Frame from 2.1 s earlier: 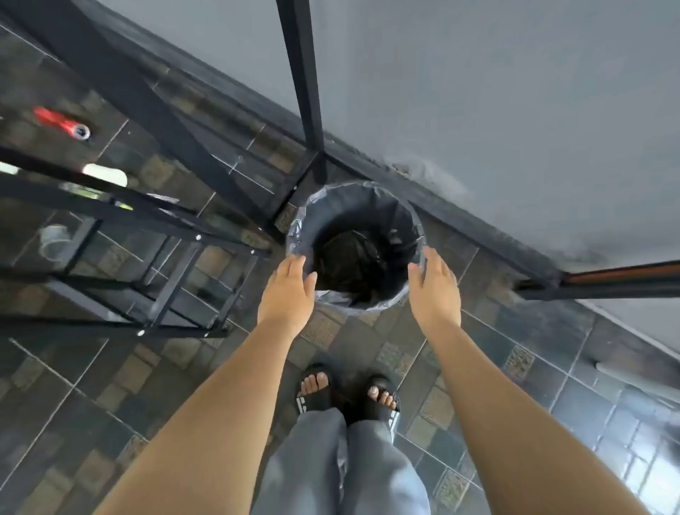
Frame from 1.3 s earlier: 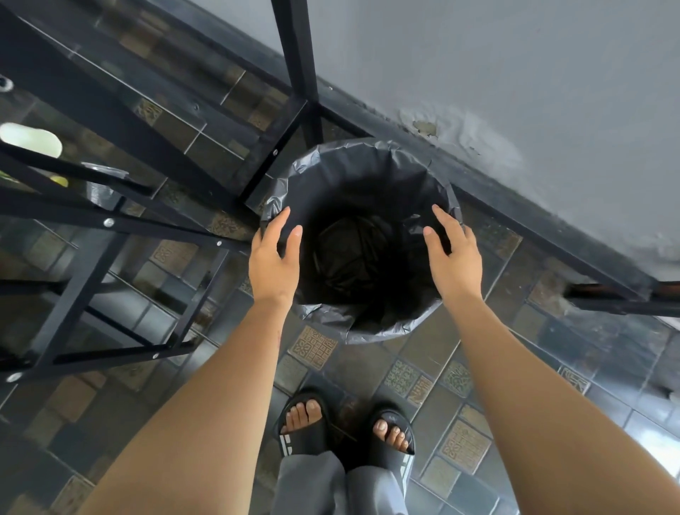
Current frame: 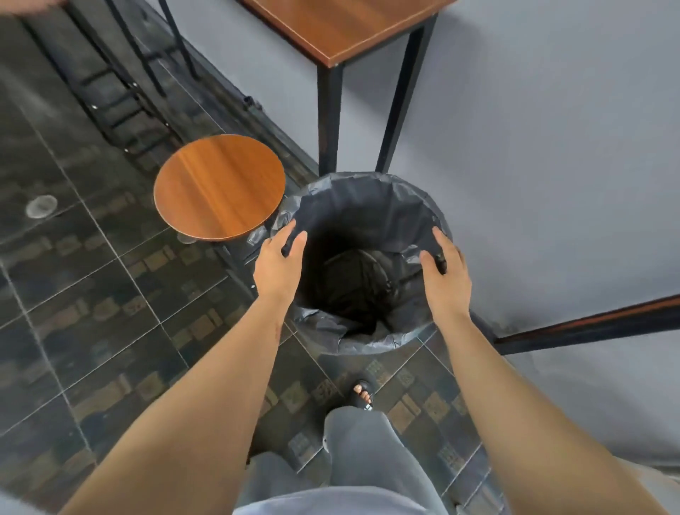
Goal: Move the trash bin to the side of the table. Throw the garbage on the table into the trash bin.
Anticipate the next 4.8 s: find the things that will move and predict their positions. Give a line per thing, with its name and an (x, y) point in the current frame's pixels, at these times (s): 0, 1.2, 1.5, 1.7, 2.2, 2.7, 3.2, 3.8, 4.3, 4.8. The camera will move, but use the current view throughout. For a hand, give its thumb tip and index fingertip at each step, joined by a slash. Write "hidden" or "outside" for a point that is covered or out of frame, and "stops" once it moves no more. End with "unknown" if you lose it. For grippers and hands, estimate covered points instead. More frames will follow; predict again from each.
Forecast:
trash bin with black liner: (363, 261) outside outside outside (34, 13) (76, 16) (101, 14) (103, 9) (71, 1) outside
white paper cup: hidden outside outside outside outside outside outside outside (219, 113) (229, 114)
left hand: (301, 231)/(292, 222) outside outside outside outside outside outside outside outside outside
right hand: (428, 248)/(437, 224) outside (11, 95)/(13, 67) (54, 64)/(59, 39) (91, 17)/(110, 3) outside outside outside (95, 12)/outside outside

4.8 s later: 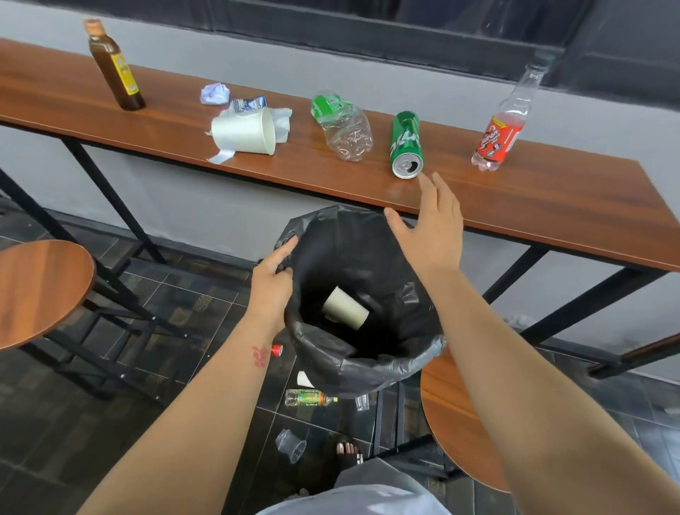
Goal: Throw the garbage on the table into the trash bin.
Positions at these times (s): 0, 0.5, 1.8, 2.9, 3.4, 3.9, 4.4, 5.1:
trash bin with black liner: (361, 298) (361, 280) (376, 321) (394, 281) (394, 287) (367, 299) (342, 317) (315, 294)
green soda can: (406, 144) (404, 138) (381, 318) stops
clear bottle with red label: (506, 124) (506, 124) (506, 124) (509, 120) (487, 135) (366, 245) (322, 330) (286, 326)
left hand: (288, 272)/(298, 238) (286, 256)/(294, 226) (295, 285)/(303, 251) (325, 246)/(336, 218) (322, 252)/(333, 223) (289, 269)/(297, 235) (254, 283)/(263, 248) (235, 271)/(247, 235)
right hand: (392, 205)/(425, 174) (390, 159)/(409, 131) (370, 331)/(373, 289) (477, 143)/(522, 136) (457, 159)/(488, 151) (354, 281)/(376, 248) (325, 333)/(335, 301) (331, 182)/(358, 145)

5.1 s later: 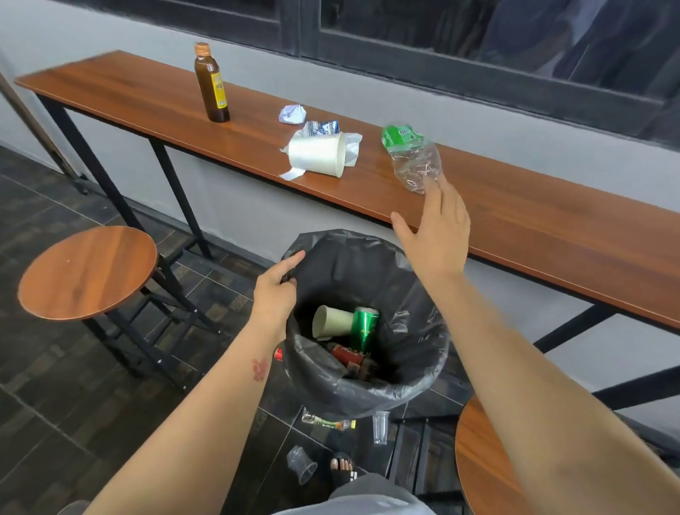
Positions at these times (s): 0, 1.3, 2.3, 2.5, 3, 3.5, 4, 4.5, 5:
trash bin with black liner: (364, 321) (342, 317) (321, 297) (314, 285) (295, 265) (278, 265) (274, 267) (274, 263) (275, 252)
crushed clear bottle with green label: (412, 157) (375, 210) (323, 301) stops
white paper cup with paper strip: (317, 154) (317, 154) (317, 154) (317, 154) (319, 154) (320, 157) (289, 204) (204, 274) (204, 274)
left hand: (290, 284)/(307, 252) (267, 290)/(275, 255) (244, 276)/(249, 246) (237, 266)/(241, 236) (228, 231)/(238, 207) (215, 232)/(226, 206) (210, 233)/(219, 209) (209, 230)/(216, 206) (209, 222)/(216, 199)
right hand: (398, 211)/(430, 179) (382, 268)/(396, 235) (338, 239)/(346, 211) (324, 200)/(349, 163) (317, 171)/(346, 131) (311, 170)/(337, 139) (267, 215)/(297, 181) (275, 201)/(294, 183) (287, 156)/(316, 123)

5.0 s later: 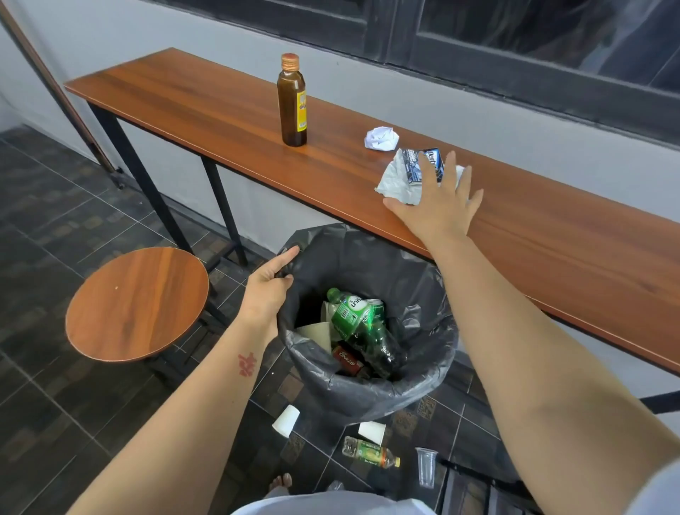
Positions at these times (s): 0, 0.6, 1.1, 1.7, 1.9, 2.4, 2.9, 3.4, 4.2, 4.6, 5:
trash bin with black liner: (368, 320) (359, 312) (345, 319) (323, 318) (325, 307) (316, 295) (316, 290) (300, 295) (268, 270) (265, 271) (265, 278)
white tissue with blue gum pack: (416, 173) (416, 173) (327, 241) (309, 300) stops
crumpled paper ball: (381, 138) (381, 138) (381, 138) (381, 138) (381, 138) (381, 138) (360, 156) (287, 261) hidden hidden hidden
brown bottle with yellow label: (292, 102) (292, 102) (292, 102) (292, 102) (292, 102) (292, 102) (292, 102) (292, 102) (292, 102) (291, 104) (243, 207)
left hand: (289, 279)/(298, 249) (281, 273)/(287, 245) (261, 286)/(265, 253) (241, 285)/(245, 254) (242, 278)/(247, 247) (240, 262)/(243, 234) (237, 263)/(242, 233) (215, 268)/(216, 237) (187, 247)/(189, 220) (185, 244)/(189, 219) (186, 252)/(188, 222)
right hand: (385, 199)/(422, 158) (429, 192)/(421, 175) (356, 266)/(344, 255) (327, 247)/(325, 213) (354, 182)/(364, 149) (352, 152)/(364, 122) (359, 168)/(347, 166) (283, 282)/(274, 277) (265, 126)/(320, 97) (272, 124)/(301, 113) (227, 238)/(256, 218)

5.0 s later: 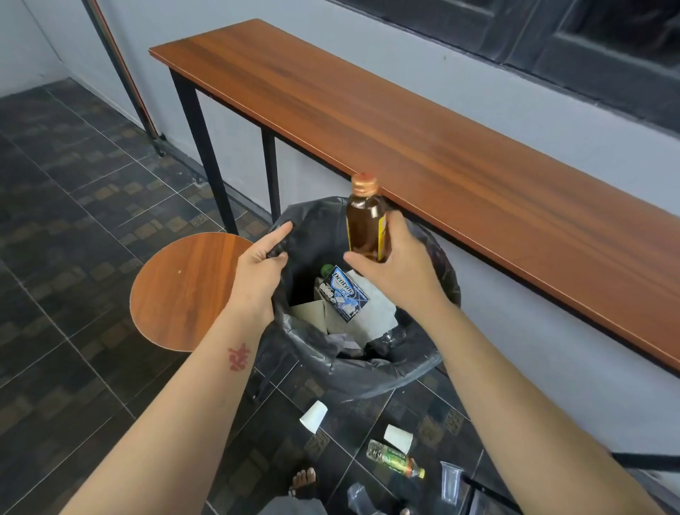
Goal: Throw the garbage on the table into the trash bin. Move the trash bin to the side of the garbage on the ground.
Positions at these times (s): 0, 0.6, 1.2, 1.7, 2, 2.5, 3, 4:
trash bin with black liner: (365, 297) (369, 354) (369, 484) outside outside outside (232, 507) (201, 453)
brown bottle with yellow label: (367, 222) (211, 486) stops
left hand: (284, 257)/(290, 226) (275, 329)/(281, 291) outside/(266, 505) outside outside outside outside (168, 491)/(152, 479)
right hand: (344, 254)/(375, 234) (341, 382)/(360, 321) (443, 502)/(445, 447) outside outside outside (259, 487)/(255, 464) (233, 451)/(233, 428)

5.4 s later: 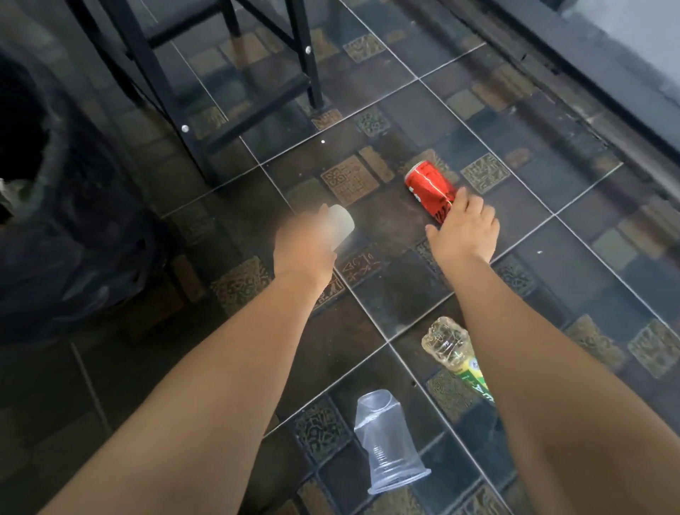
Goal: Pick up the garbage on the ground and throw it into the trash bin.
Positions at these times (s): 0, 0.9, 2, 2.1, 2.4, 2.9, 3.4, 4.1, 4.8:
trash bin with black liner: (58, 202) (58, 202) (58, 202) (39, 198) (62, 204) (250, 206) (218, 181) stops
white paper cup: (334, 227) (165, 138) (177, 221) stops
red cola can: (432, 191) (255, 107) (236, 219) stops
left hand: (335, 250)/(320, 201) (172, 172)/(94, 115) outside outside outside (104, 212)/(60, 170) (104, 145)/(83, 115) (402, 366)/(389, 303) (413, 420)/(371, 357)
right hand: (430, 226)/(465, 191) (263, 158)/(309, 109) (10, 159)/(13, 95) (37, 170)/(24, 94) (112, 195)/(101, 114) (341, 179)/(379, 129) (336, 152)/(387, 102) (482, 368)/(517, 321) (495, 404)/(494, 342)

